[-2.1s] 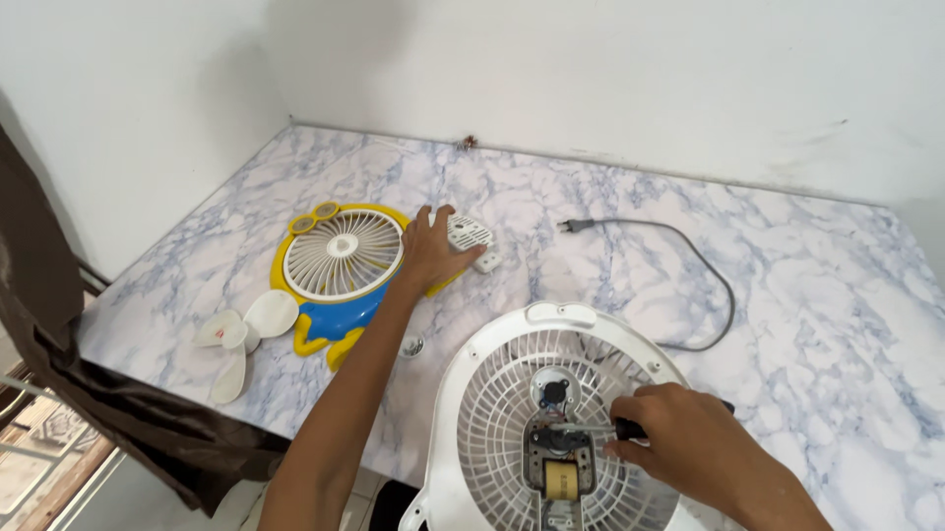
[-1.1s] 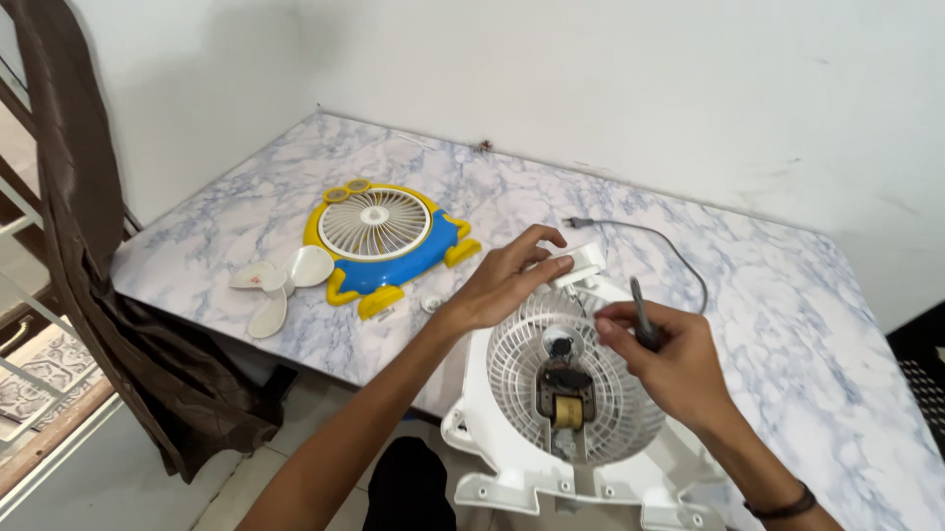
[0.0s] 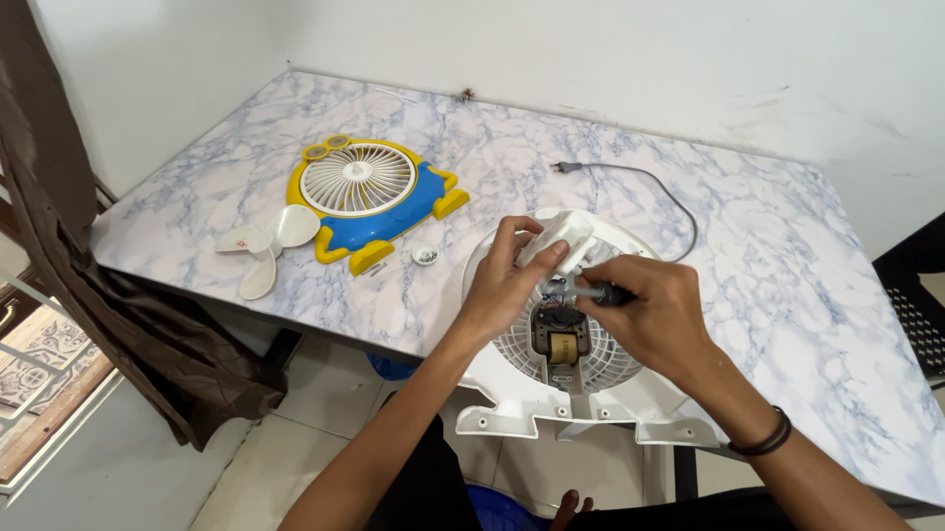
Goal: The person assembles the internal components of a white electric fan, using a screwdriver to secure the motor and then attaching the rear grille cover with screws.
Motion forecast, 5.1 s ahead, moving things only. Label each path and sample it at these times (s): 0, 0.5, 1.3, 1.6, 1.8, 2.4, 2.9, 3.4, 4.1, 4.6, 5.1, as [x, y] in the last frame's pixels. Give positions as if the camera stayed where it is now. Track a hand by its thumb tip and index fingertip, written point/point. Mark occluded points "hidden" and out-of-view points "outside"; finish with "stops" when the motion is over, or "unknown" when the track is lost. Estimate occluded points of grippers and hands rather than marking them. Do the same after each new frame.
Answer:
white slotted motor cover: [558, 243] [564, 265] [570, 312] [568, 312] [568, 316] [564, 314] [576, 297] [562, 312] [567, 318] [566, 315] [559, 318]
large black-handled screwdriver: [596, 294] [634, 286] [678, 282] [677, 290] [669, 293] [668, 295] [668, 302] [665, 298] [663, 301] [677, 304] [695, 300]
left hand: [558, 248]/[544, 233] [564, 288]/[545, 239] [563, 348]/[578, 285] [564, 356]/[575, 298] [560, 372]/[583, 308] [562, 373]/[590, 320] [576, 347]/[606, 296] [561, 379]/[597, 325] [566, 376]/[604, 331] [568, 373]/[600, 323] [558, 378]/[591, 323]
right hand: [580, 298]/[585, 276] [608, 304]/[608, 304] [655, 288]/[661, 280] [652, 293]/[656, 283] [647, 298]/[651, 284] [646, 302]/[649, 284] [648, 309]/[653, 293] [645, 304]/[645, 286] [645, 308]/[645, 289] [654, 316]/[653, 295] [651, 300]/[657, 301]

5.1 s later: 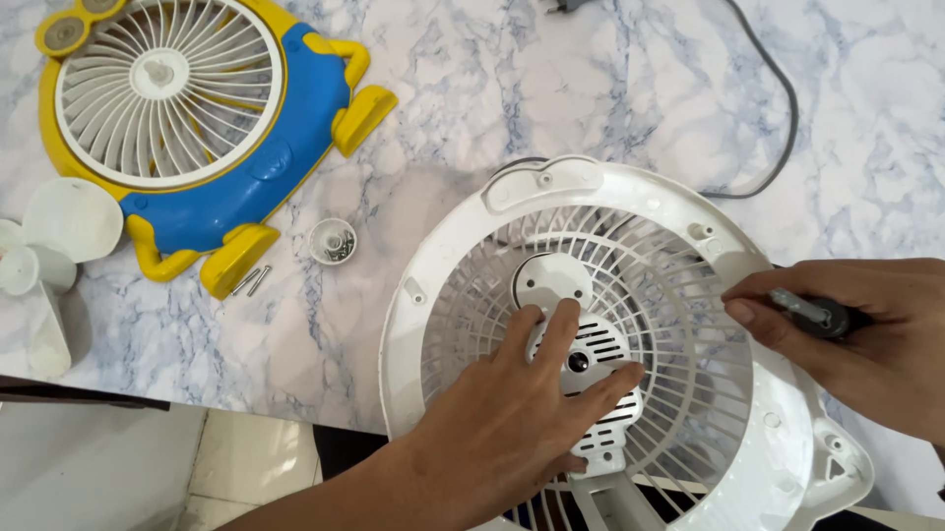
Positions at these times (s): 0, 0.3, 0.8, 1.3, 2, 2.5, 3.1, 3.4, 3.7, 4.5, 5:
white slotted motor cover: [582, 372] [584, 372] [605, 388] [595, 376] [584, 371] [579, 374] [594, 378] [583, 402] [617, 466] [577, 388] [605, 395]
large black-handled screwdriver: [820, 316] [818, 312] [792, 306] [841, 364] [797, 343] [756, 437] [686, 474] [669, 472] [874, 461] [911, 332] [929, 330]
white fan housing with grille: [594, 369] [594, 369] [594, 369] [600, 371] [613, 375] [607, 390] [618, 400] [605, 424] [624, 491] [603, 388] [610, 386]
left hand: [582, 474]/[635, 375] [579, 466]/[642, 372] [578, 458]/[646, 374] [578, 449]/[644, 352] [560, 388]/[599, 369] [563, 384]/[607, 368] [562, 394]/[624, 366] [566, 440]/[627, 376] [427, 370]/[420, 342] [553, 388]/[663, 385] [544, 466]/[658, 388]
right hand: [734, 304]/[740, 297] [737, 307]/[743, 302] [743, 320]/[738, 293] [799, 386]/[826, 334] [791, 379]/[785, 348] [780, 462]/[766, 436] outside/[683, 496] outside/[663, 480] [882, 436]/[891, 374] outside outside

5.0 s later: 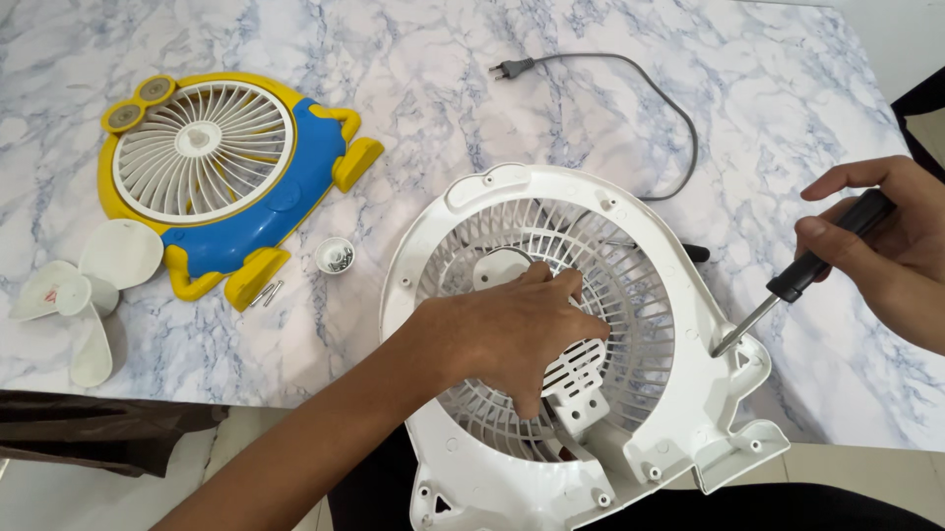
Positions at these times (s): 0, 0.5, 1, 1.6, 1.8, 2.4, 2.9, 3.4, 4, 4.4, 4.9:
large black-handled screwdriver: [797, 276] [794, 279] [792, 287] [790, 286] [791, 289] [787, 292] [782, 287] [763, 297] [764, 297] [872, 214] [749, 251]
left hand: [511, 418]/[599, 346] [552, 363]/[610, 353] [517, 399]/[606, 342] [513, 416]/[601, 344] [512, 407]/[599, 341] [510, 415]/[601, 349] [521, 388]/[600, 340] [528, 347]/[600, 335] [527, 353]/[592, 329] [489, 394]/[597, 315] [647, 390]/[642, 259]
right hand: [814, 223]/[822, 199] [800, 228]/[809, 196] [798, 235]/[804, 208] [791, 238]/[798, 212] [790, 241]/[797, 216] [788, 243]/[792, 223] [777, 239]/[782, 214] [758, 253]/[760, 229] [757, 255]/[761, 228] [912, 155]/outside [763, 186]/[849, 111]

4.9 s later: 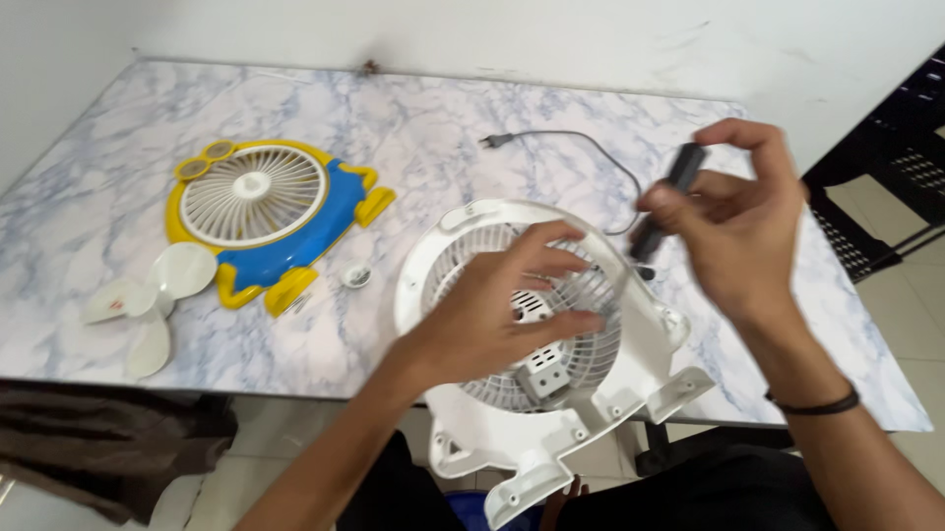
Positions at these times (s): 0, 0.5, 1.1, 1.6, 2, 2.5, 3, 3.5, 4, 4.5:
white slotted motor cover: [532, 330] [532, 330] [532, 330] [532, 330] [532, 330] [527, 326] [523, 325] [524, 324] [516, 320] [518, 315]
large black-handled screwdriver: [653, 230] [318, 207] [337, 241] [341, 244] stops
small black screwdriver: [642, 273] [642, 273] [642, 273] [623, 256] [630, 251] [618, 303] [555, 328] [516, 339] [531, 354] [536, 326]
left hand: [591, 320]/[581, 232] [320, 238]/[312, 205] [321, 253]/[329, 243] [327, 255]/[331, 234] [431, 269]/[434, 250] [522, 360]/[550, 311] [523, 373]/[554, 339] [523, 369]/[555, 334] [539, 386]/[555, 306] [552, 380]/[566, 319]
right hand: [657, 190]/[701, 142] [658, 172]/[659, 148] [633, 296]/[619, 270] [630, 287]/[627, 264] [637, 256]/[626, 243] [628, 327]/[613, 307] [581, 384]/[558, 360] [554, 393]/[560, 367] [544, 406]/[585, 375] [595, 407]/[557, 379]

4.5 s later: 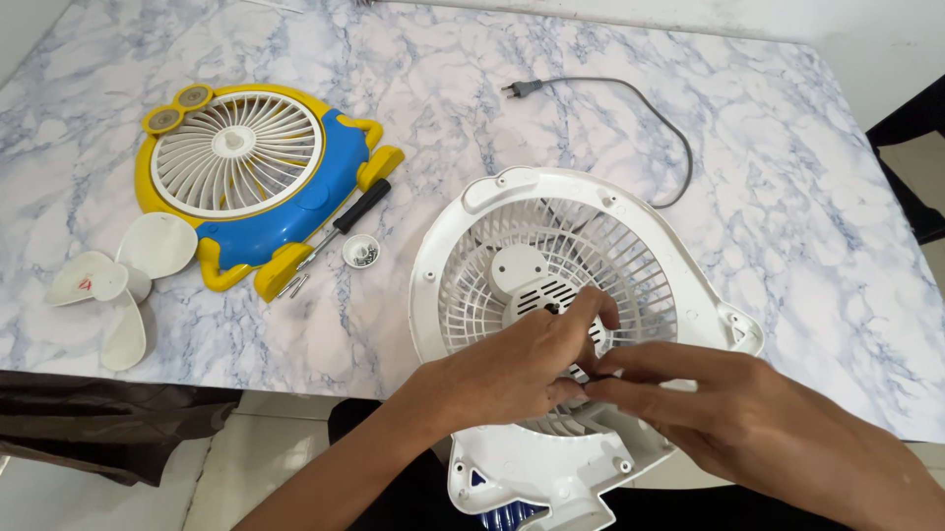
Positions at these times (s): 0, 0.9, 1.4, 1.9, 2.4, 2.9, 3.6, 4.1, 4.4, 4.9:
small black screwdriver: [605, 378] [600, 375] [618, 376] [639, 365] [621, 359] hidden hidden hidden hidden hidden
white fan housing with grille: [565, 336] [565, 336] [565, 336] [565, 336] [565, 336] [565, 336] [566, 335] [557, 342] [544, 336] [555, 342]
left hand: [589, 396]/[610, 325] [596, 395]/[626, 333] [557, 343]/[587, 302] [530, 364]/[585, 315] [536, 342]/[565, 313] [393, 367]/[368, 355] [561, 454]/[550, 410] [521, 464]/[502, 397] [528, 461]/[500, 401] [547, 466]/[526, 399]
right hand: [640, 434]/[596, 396] [622, 435]/[611, 393] [634, 441]/[623, 399] [657, 452]/[624, 404] [643, 443]/[617, 402] [632, 421]/[625, 393] [626, 396]/[635, 398] [597, 392]/[583, 373] [590, 392]/[598, 381] [571, 386]/[571, 382]

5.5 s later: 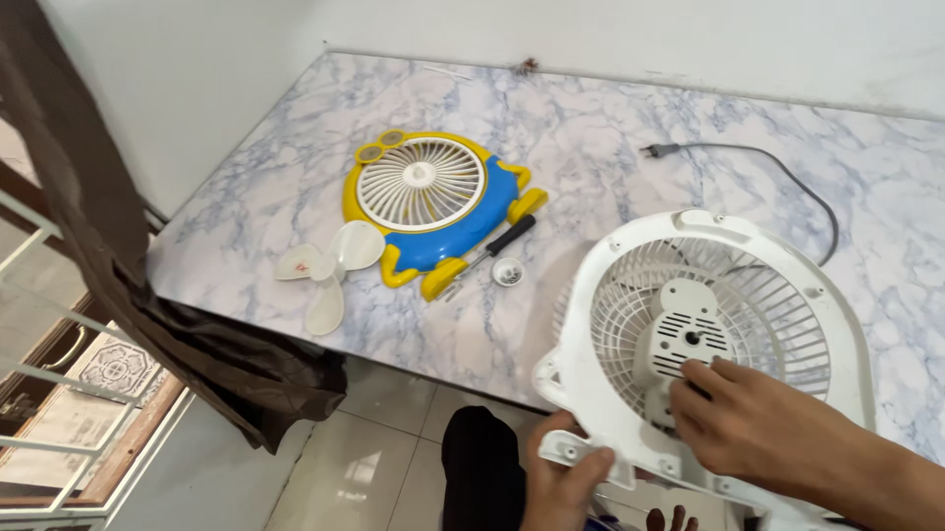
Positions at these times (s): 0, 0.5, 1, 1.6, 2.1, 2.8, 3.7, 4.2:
white fan housing with grille: [709, 361] [695, 355] [678, 350] [701, 354] stops
left hand: [603, 454]/[602, 417] [611, 486]/[587, 449] [613, 463]/[607, 447] [640, 457]/[603, 409] [679, 470]/[662, 441] [698, 456]/[681, 430] stops
right hand: [721, 426]/[711, 406] [676, 413]/[670, 406] [694, 408]/[693, 399] [706, 414]/[684, 394] [718, 416]/[698, 395] [711, 427]/[703, 405] [717, 407]/[720, 404] [714, 406]/[716, 400]

